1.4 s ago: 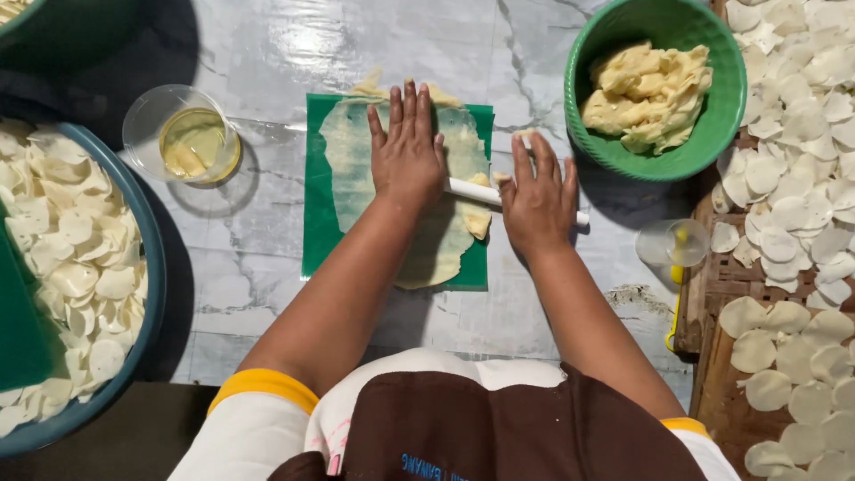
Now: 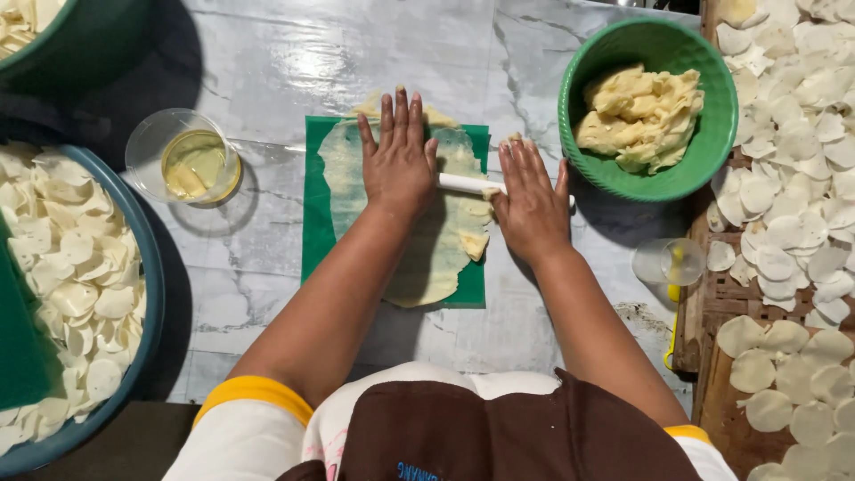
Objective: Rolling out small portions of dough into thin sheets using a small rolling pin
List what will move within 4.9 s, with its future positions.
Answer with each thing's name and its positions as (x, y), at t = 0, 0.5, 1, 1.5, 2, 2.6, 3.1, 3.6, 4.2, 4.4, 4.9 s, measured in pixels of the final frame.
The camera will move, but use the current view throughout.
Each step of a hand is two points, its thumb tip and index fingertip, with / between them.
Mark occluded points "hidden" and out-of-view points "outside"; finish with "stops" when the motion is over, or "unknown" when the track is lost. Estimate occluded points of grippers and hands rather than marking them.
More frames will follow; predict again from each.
white rolling pin: (474, 186) (467, 179) (467, 204) (468, 203) (468, 234) (468, 229) (463, 240) (467, 253) (459, 256) stops
left hand: (437, 139)/(417, 97) (426, 133)/(412, 86) (428, 191)/(413, 150) (425, 182)/(413, 144) (426, 208)/(419, 168) (426, 202)/(414, 165) (425, 224)/(414, 184) (425, 248)/(416, 205) (427, 239)/(416, 203) (442, 237)/(435, 196) (440, 238)/(435, 195)
right hand: (495, 192)/(500, 146) (483, 171)/(490, 126) (488, 232)/(493, 182) (514, 226)/(501, 199) (500, 257)/(506, 214) (508, 251)/(501, 216) (497, 262)/(503, 222) (489, 288)/(502, 243) (498, 268)/(489, 260) (481, 245)/(479, 242) (476, 245)/(480, 235)

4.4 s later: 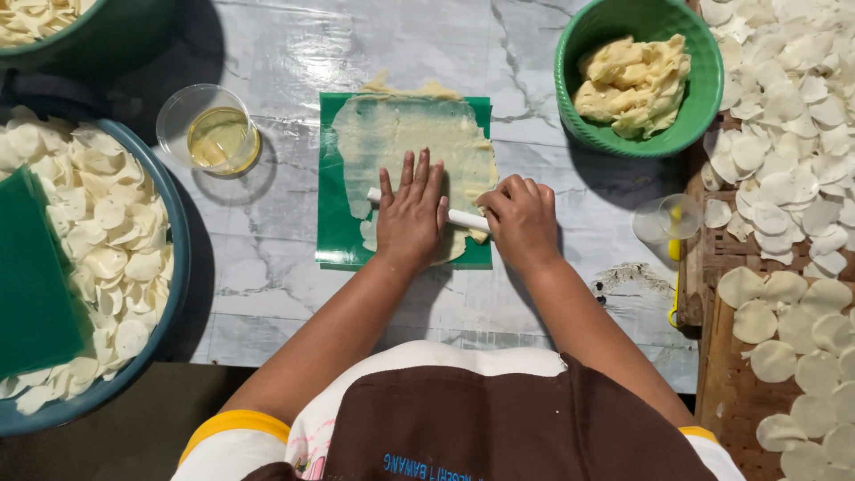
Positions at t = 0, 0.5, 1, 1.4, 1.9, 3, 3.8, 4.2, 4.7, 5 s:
white rolling pin: (464, 218) (460, 221) (460, 222) (460, 221) (459, 221) (459, 221) (455, 200) (458, 205) (460, 208) (462, 214)
left hand: (448, 200)/(441, 163) (446, 202)/(440, 162) (445, 203)/(441, 162) (446, 202)/(442, 161) (445, 202)/(441, 161) (443, 202)/(440, 163) (452, 165)/(431, 127) (436, 205)/(420, 165) (444, 188)/(430, 148) (440, 203)/(439, 173)
right hand: (485, 209)/(483, 206) (481, 213)/(484, 203) (482, 213)/(485, 204) (514, 220)/(515, 214) (631, 261)/(627, 238) (592, 286)/(594, 249) (501, 191)/(519, 155) (525, 207)/(535, 210) (517, 243)/(508, 206) (531, 247)/(510, 218)

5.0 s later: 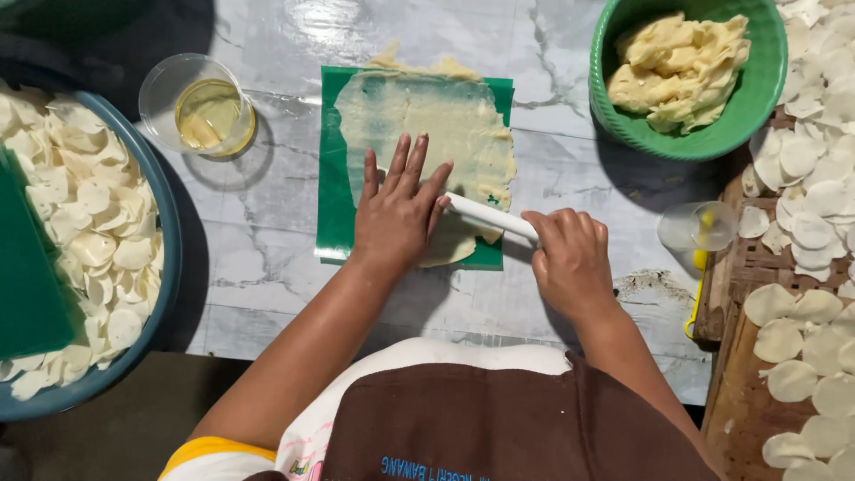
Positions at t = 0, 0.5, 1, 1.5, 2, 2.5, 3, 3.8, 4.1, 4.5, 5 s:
white rolling pin: (474, 210) (470, 220) (472, 234) (470, 194) (469, 221) (461, 170) (456, 127) (454, 113) (454, 95) (452, 105) (455, 151)
left hand: (451, 199)/(452, 164) (444, 184)/(433, 144) (438, 220)/(426, 177) (436, 144)/(412, 100) (431, 204)/(420, 161) (422, 93)/(405, 43) (431, 63)/(410, 14) (432, 73)/(412, 23) (427, 39)/outside (426, 51)/outside (422, 69)/(383, 10)
right hand: (547, 248)/(527, 216) (518, 208)/(528, 169) (524, 261)/(523, 222) (502, 173)/(519, 124) (525, 231)/(517, 196) (498, 127)/(505, 82) (478, 85)/(501, 36) (478, 103)/(514, 47) (482, 52)/(512, 6) (473, 78)/(526, 24) (509, 97)/(532, 51)

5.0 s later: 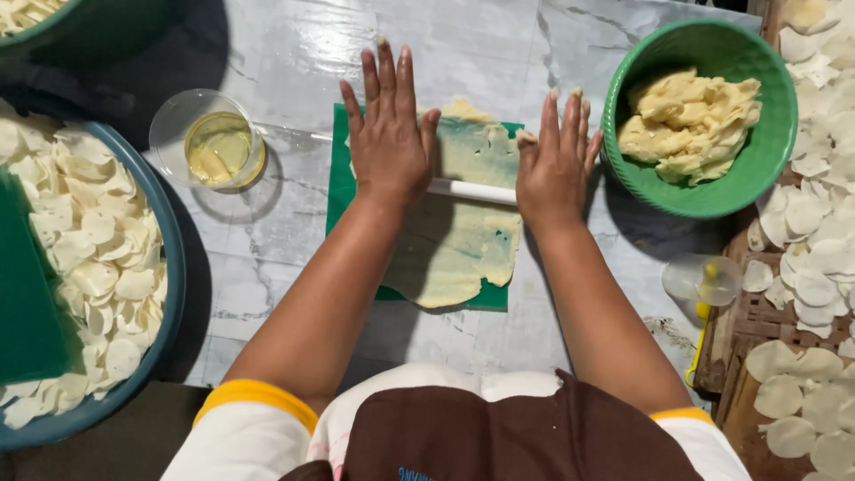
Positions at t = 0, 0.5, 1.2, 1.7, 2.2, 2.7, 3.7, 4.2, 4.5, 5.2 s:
white rolling pin: (468, 191) (467, 232) (469, 261) (457, 307) (457, 317) (455, 310) (464, 319) (483, 271) (479, 271) (476, 256)
small lump of dough: hidden hidden hidden hidden hidden (699, 76) (493, 272) stops
left hand: (439, 111)/(403, 53) (431, 224)/(416, 176) (433, 213)/(413, 160) (407, 318)/(421, 277) (394, 321)/(434, 299) (401, 329)/(429, 317) (417, 332)/(428, 316) (448, 237)/(440, 198) (439, 246)/(430, 200) (439, 216)/(423, 174)
right hand: (524, 139)/(550, 97) (500, 246)/(520, 202) (523, 246)/(537, 205) (522, 338)/(515, 300) (754, 137)/(771, 111) (689, 82)/(699, 70) (522, 300)/(533, 307) (543, 265)/(547, 235) (525, 266)/(545, 222) (524, 237)/(539, 246)

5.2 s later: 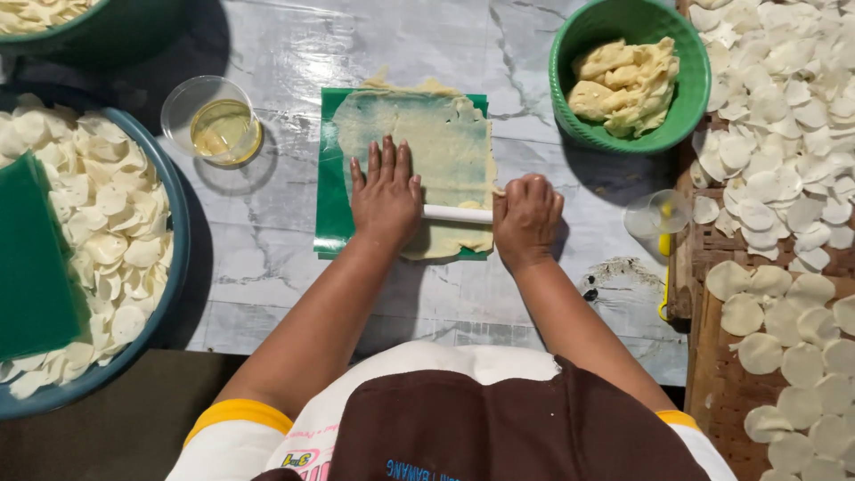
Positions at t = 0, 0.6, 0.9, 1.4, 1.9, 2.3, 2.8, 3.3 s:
white rolling pin: (456, 214) (454, 241) (452, 242) (447, 253) (448, 219) (454, 182) (450, 163) (449, 140)
left hand: (419, 178)/(403, 145) (418, 205)/(404, 165) (422, 211)/(412, 174) (416, 247)/(413, 203) (426, 216)/(424, 175) (439, 132)/(424, 95) (428, 130)/(414, 96) (417, 104)/(407, 66)
right hand: (496, 192)/(509, 200) (500, 225)/(506, 213) (492, 225)/(506, 191) (488, 268)/(499, 232) (481, 246)/(494, 198) (483, 148)/(488, 113) (476, 151)/(489, 111) (482, 128)/(496, 93)

